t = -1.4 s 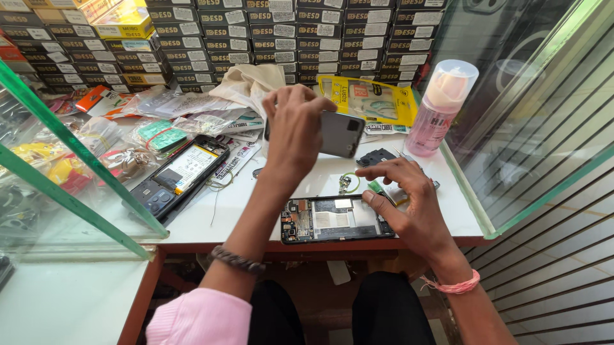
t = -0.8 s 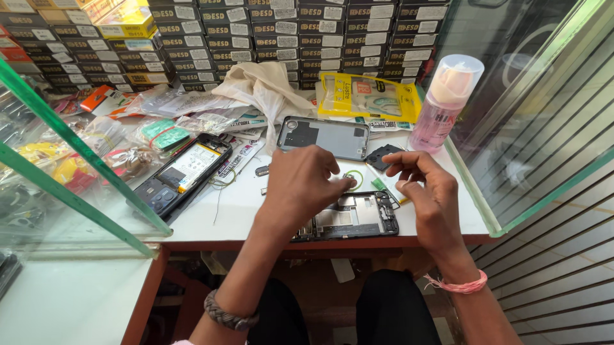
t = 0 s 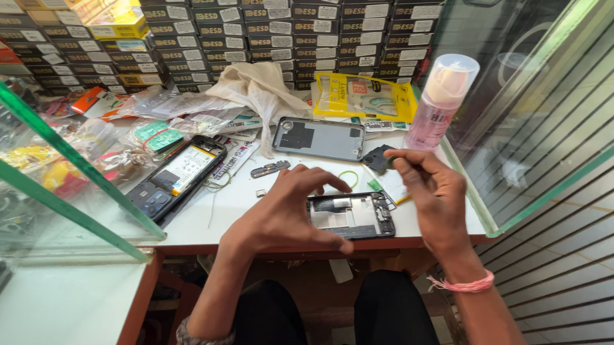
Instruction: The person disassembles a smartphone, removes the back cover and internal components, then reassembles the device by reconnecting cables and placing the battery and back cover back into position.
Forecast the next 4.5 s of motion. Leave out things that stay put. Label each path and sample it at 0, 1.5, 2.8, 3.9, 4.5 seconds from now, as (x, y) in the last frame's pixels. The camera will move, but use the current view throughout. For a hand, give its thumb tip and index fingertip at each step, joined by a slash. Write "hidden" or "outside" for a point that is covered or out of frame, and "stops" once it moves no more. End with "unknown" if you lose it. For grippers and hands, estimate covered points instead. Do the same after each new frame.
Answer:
opened phone chassis without battery: (338, 217) (324, 214) stops
small green circuit board: (390, 161) (370, 205) stops
left hand: (342, 252)/(341, 195) (326, 243)/(327, 196) stops
right hand: (397, 166)/(390, 155) (375, 197)/(376, 188) (377, 199)/(377, 189) (379, 196)/(379, 190) (379, 209)/(372, 197)

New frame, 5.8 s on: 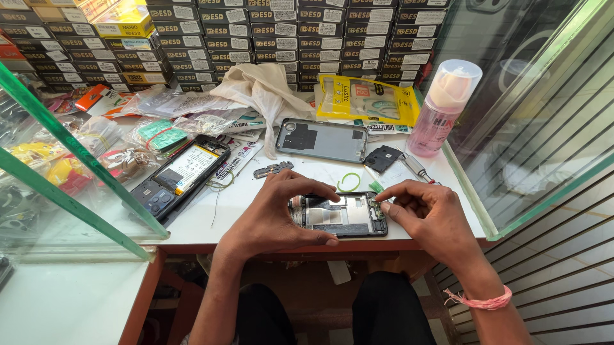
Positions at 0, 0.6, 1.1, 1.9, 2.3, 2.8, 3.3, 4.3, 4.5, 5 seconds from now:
grey phone back cover: (321, 140) (321, 140) (321, 140) (321, 140) (327, 128) (331, 135) (342, 116) (334, 137) stops
tiny square speaker module: hidden hidden hidden (264, 192) (264, 192) (264, 192) (264, 192) (266, 189) (268, 187) (369, 204)
left hand: (334, 246)/(333, 201) (334, 244)/(333, 200) (329, 221)/(326, 184) (234, 138)/(262, 169) (247, 144)/(267, 174) (244, 144)/(262, 171) (247, 147)/(263, 174) (265, 192)/(262, 186) (268, 191)/(262, 185) (361, 213)/(363, 195)
right hand: (384, 209)/(380, 201) (383, 204)/(381, 196) (404, 189)/(395, 188) (344, 163)/(361, 120) (343, 146)/(369, 108) (343, 166)/(372, 117) (348, 145)/(381, 126) (374, 122)/(384, 118) stops

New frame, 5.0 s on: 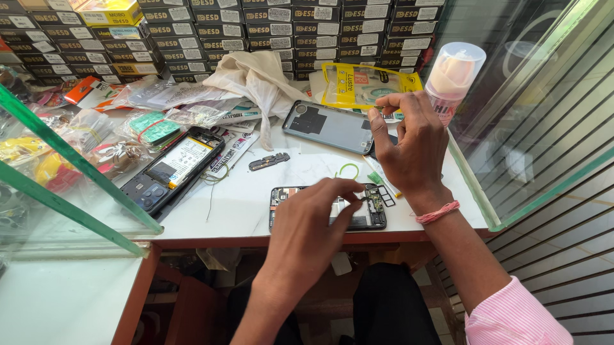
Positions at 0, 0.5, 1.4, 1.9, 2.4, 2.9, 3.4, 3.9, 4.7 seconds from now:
tiny square speaker module: (364, 196) hidden hidden hidden (378, 208) (380, 211) (376, 203) (384, 218) (377, 210)
left hand: (356, 205)/(358, 186) (373, 217)/(376, 209) (381, 212)/(368, 213) (381, 206)/(371, 208) (375, 216)/(375, 207) (379, 218)/(374, 212) (375, 212)/(375, 200) (380, 228)/(383, 215) (374, 222)/(368, 212)
right hand: (373, 110)/(383, 107) (372, 111)/(382, 106) (373, 111)/(382, 104) (372, 110)/(383, 103) (373, 112)/(383, 103) (372, 110)/(382, 102) (372, 111)/(382, 103) (375, 110)/(383, 103) (386, 214)/(378, 199)

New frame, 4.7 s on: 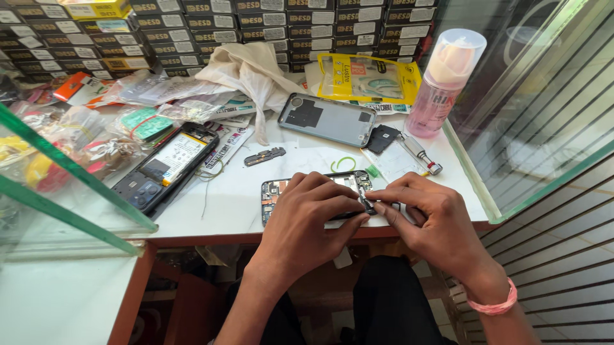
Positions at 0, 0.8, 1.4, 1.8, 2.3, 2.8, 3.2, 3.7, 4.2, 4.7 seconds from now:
opened phone chassis without battery: (319, 198) (315, 200) (310, 194) (307, 191) (303, 192) stops
tiny square speaker module: (368, 206) (367, 209) (363, 202) (359, 195) (354, 193) stops
left hand: (365, 218)/(360, 208) (358, 221)/(362, 206) (352, 216)/(357, 197) (351, 209)/(356, 193) (346, 209)/(347, 189) (348, 209)/(346, 189) (347, 209)/(347, 187) (347, 211)/(342, 181) stops
right hand: (378, 210)/(370, 194) (377, 207)/(375, 196) (371, 201)/(367, 190) (368, 195)/(362, 184) (370, 194)/(366, 187) (365, 195)/(365, 189) (364, 193)/(360, 180) (366, 195)/(358, 178) (362, 192)/(357, 180) (359, 193)/(357, 182)

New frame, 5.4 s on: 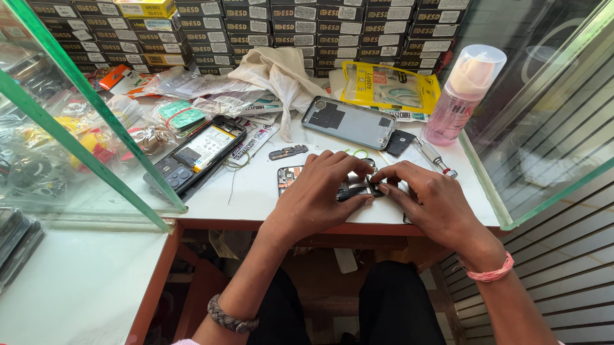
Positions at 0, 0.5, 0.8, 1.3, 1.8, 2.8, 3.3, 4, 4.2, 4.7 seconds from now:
opened phone chassis without battery: (330, 183) (330, 184) (328, 181) (326, 179) (325, 179) (324, 179) (328, 176) (330, 157) (341, 138) (336, 148)
small green circuit board: (371, 168) (371, 168) (371, 168) (371, 168) (371, 168) (371, 168) (371, 168) (369, 137) (376, 114) (338, 94)
left hand: (371, 201)/(368, 174) (371, 200)/(367, 174) (369, 195)/(364, 166) (364, 195)/(364, 169) (363, 195)/(361, 162) (361, 196)/(359, 165) (352, 199)/(344, 150) (351, 180)/(347, 118) (365, 167)/(341, 102) (354, 99)/(351, 111)
right hand: (381, 189)/(379, 181) (384, 191)/(379, 179) (379, 189)/(370, 176) (376, 187)/(370, 177) (374, 186)/(368, 173) (380, 186)/(372, 178) (379, 183)/(373, 175) (381, 161)/(385, 155) (392, 131)/(385, 134) (367, 101)/(354, 98)

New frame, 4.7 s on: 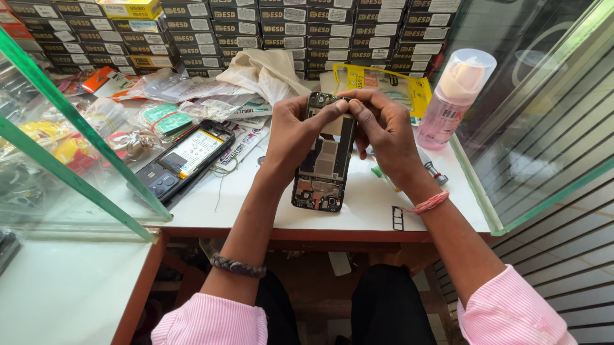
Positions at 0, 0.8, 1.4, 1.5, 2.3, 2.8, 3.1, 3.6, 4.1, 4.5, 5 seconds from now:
opened phone chassis without battery: (324, 153) (334, 157) (341, 162) (340, 163) (347, 167) (341, 160) (338, 162) (339, 160) (337, 162) (349, 171) (343, 141)
small green circuit board: (324, 100) (317, 101) (322, 107) (320, 108) (324, 114) (318, 107) (317, 109) (319, 108) (319, 110) (322, 117) (359, 91)
left hand: (342, 104)/(339, 116) (332, 103)/(336, 96) (334, 106)/(343, 107) (336, 107)/(343, 109) (341, 113)/(345, 105) (333, 106)/(339, 100) (338, 107)/(342, 101) (335, 108)/(335, 91) (338, 109)/(335, 97) (344, 113)/(347, 108) (348, 114)/(337, 91)
right hand: (354, 105)/(342, 102) (360, 114)/(349, 109) (359, 112)/(351, 115) (356, 111)/(349, 115) (359, 110)/(352, 112) (369, 105)/(354, 108) (358, 113)/(347, 110) (366, 107)/(354, 109) (365, 109)/(352, 112) (366, 110)/(358, 112) (387, 100)/(380, 100)

